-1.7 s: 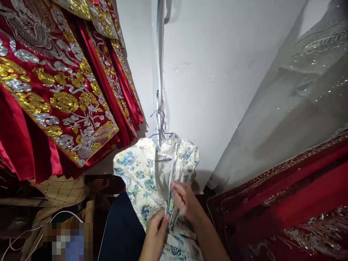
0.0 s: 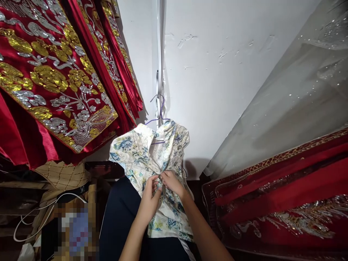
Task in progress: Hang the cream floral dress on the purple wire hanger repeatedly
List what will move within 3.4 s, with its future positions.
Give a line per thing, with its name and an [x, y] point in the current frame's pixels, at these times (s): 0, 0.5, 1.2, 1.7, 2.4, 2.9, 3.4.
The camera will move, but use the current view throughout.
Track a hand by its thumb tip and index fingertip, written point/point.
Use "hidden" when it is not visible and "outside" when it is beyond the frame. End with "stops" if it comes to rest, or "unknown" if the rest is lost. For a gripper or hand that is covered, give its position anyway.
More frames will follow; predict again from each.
cream floral dress: [153, 168] [160, 168] [173, 177] [169, 173] [176, 179] [176, 204] [166, 193]
left hand: [161, 187]/[160, 178] [164, 182]/[165, 186] [155, 153]/[155, 144] [157, 140]/[157, 141] [146, 165]/[145, 167] [169, 170]/[172, 175] [152, 179]/[149, 191]
right hand: [161, 173]/[162, 179] [166, 169]/[168, 177] [162, 145]/[161, 154] [161, 140]/[164, 147] [176, 196]/[180, 204] [176, 181]/[174, 173] [184, 135]/[177, 150]

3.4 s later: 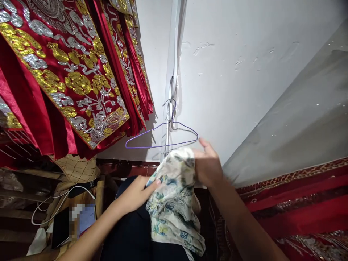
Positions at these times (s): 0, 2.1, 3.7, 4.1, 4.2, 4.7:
cream floral dress: [174, 197] [184, 181] [164, 206] [158, 207] [152, 212] [165, 194]
purple wire hanger: [166, 133] [166, 133] [145, 181] [149, 174] [151, 177] [142, 151]
left hand: [159, 182]/[156, 194] [148, 147]/[150, 147] [126, 190]/[137, 174] [133, 171]/[136, 164] [136, 175]/[142, 167] [123, 158]/[126, 156]
right hand: [195, 141]/[187, 155] [197, 142]/[192, 141] unknown

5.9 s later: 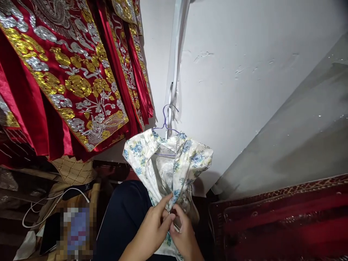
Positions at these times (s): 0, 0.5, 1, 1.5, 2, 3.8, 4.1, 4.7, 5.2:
cream floral dress: [169, 178] [171, 183] [170, 188] [175, 190] [187, 179] [168, 201] [179, 213] [183, 221] [185, 192]
left hand: [175, 213]/[174, 197] [164, 161]/[157, 150] [174, 147]/[166, 141] [169, 161]/[154, 142] [167, 176]/[159, 158] [175, 195]/[177, 203] [176, 232]/[183, 211] [162, 222]/[152, 219] [154, 188]/[142, 193]
right hand: [169, 219]/[170, 206] [164, 231]/[168, 240] [175, 187]/[176, 172] [168, 152]/[169, 157] [248, 143]/[241, 153] [173, 208]/[170, 199] unknown

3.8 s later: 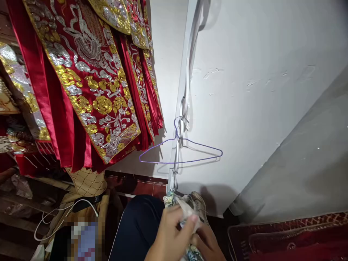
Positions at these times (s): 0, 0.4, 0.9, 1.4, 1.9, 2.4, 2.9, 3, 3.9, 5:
cream floral dress: [185, 221] [203, 239] [204, 248] [205, 212] [177, 217] [190, 205] [193, 196] [188, 198] [204, 191] [183, 191]
purple wire hanger: [179, 149] [179, 149] [179, 149] [179, 149] [179, 149] [184, 152] [175, 146] [175, 146] [171, 133] [194, 146]
left hand: [194, 216]/[195, 224] outside/[207, 237] [180, 247]/[169, 243] [171, 206]/[158, 212] [138, 183]/[137, 184] [155, 154]/[159, 145] [152, 146]/[150, 148] [153, 147]/[150, 151] [159, 142]/[158, 141] unknown

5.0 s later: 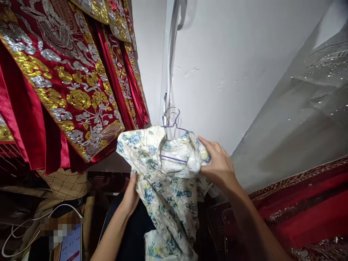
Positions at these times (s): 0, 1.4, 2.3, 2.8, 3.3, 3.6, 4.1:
cream floral dress: [166, 181] [155, 188] [159, 188] [171, 195] [194, 186] [187, 215] [179, 223]
purple wire hanger: [174, 139] [169, 148] stops
right hand: [199, 162]/[198, 138] [166, 205]/[166, 219] [180, 144]/[178, 151] [171, 165]/[168, 172] [176, 204]/[175, 216] [194, 239]/[199, 254] [182, 183]/[175, 191]

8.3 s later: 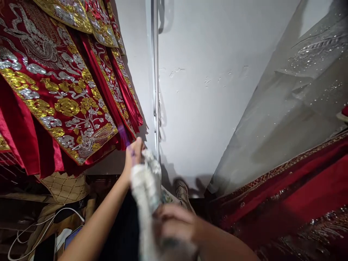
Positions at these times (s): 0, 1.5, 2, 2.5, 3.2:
cream floral dress: [152, 207] [152, 192] [144, 196] [137, 190] [166, 184]
purple wire hanger: [128, 145] [152, 148] stops
left hand: [142, 139]/[142, 153] [141, 210]/[140, 201] [137, 213]/[135, 217] unknown
right hand: [178, 238]/[168, 216] [161, 199]/[156, 208] [153, 193]/[154, 201] [153, 196]/[156, 205] [154, 203]/[149, 213]

